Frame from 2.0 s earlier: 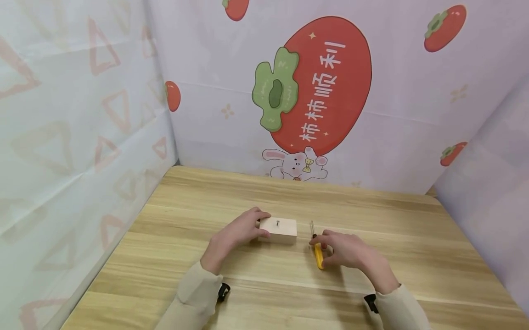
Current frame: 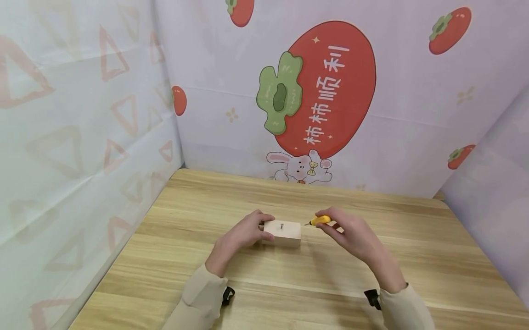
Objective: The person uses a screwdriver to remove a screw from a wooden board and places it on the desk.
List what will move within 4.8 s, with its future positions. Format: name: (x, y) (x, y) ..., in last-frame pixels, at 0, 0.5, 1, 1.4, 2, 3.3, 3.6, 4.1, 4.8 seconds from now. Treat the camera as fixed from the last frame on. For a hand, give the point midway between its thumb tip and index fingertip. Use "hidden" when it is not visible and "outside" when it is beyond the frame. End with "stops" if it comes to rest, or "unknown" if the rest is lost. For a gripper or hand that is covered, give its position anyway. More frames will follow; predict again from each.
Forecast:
yellow-handled screwdriver: (317, 221) (303, 212) (290, 210) (289, 208) stops
right hand: (316, 226) (304, 208) (291, 204) (288, 202) (284, 197) stops

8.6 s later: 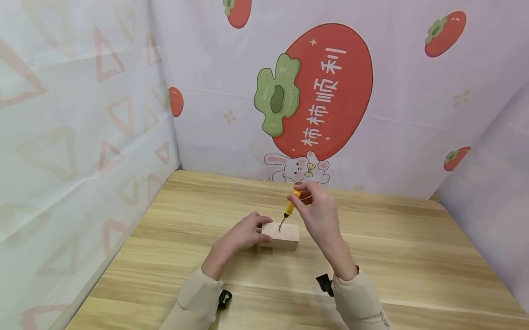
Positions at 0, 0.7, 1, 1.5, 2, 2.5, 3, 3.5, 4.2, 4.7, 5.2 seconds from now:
right hand: (291, 195) (283, 201) (280, 200) (283, 198) (280, 197) (279, 197) (281, 197) (282, 195) (281, 192) (284, 195) (281, 197)

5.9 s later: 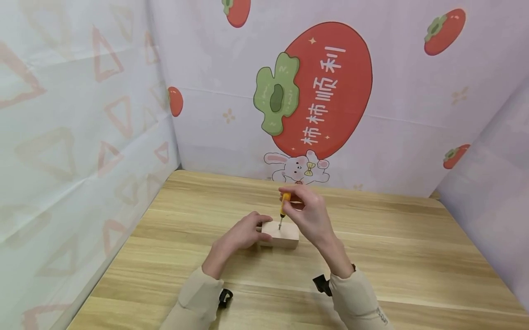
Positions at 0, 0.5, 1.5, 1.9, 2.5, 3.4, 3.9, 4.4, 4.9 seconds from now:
right hand: (281, 198) (282, 195) (281, 196) (283, 195) (286, 196) (282, 197) (285, 197) (289, 196) (291, 194)

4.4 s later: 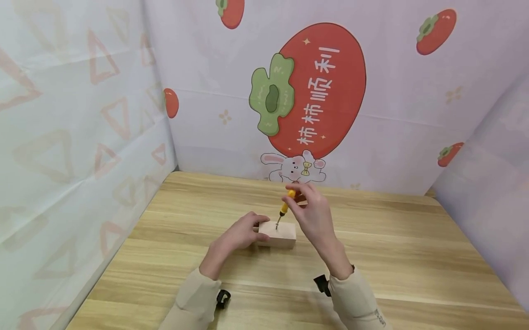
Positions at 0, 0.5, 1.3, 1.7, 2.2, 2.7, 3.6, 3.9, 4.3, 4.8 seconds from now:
yellow-handled screwdriver: (284, 208) (284, 208) (284, 207) (284, 207) (282, 207) (286, 208) (289, 207) (288, 207) (287, 208) (283, 257)
right hand: (284, 195) (287, 193) (287, 195) (286, 194) (281, 196) (283, 196) (295, 195) (293, 195) (292, 195) (289, 210)

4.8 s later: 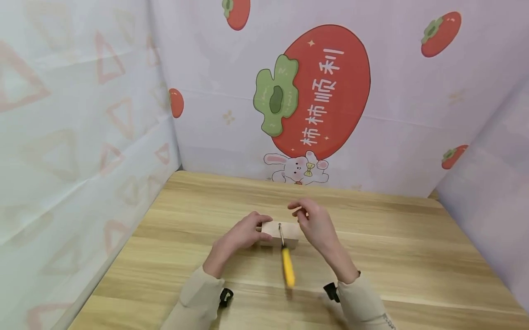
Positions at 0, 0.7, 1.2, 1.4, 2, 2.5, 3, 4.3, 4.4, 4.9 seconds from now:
yellow-handled screwdriver: (286, 257) (292, 284) (293, 284) (292, 284) (294, 267) (294, 229) (290, 209) (285, 208) stops
right hand: (293, 210) (297, 256) (290, 298) (289, 303) (287, 276) (293, 224) (295, 201) (284, 197) stops

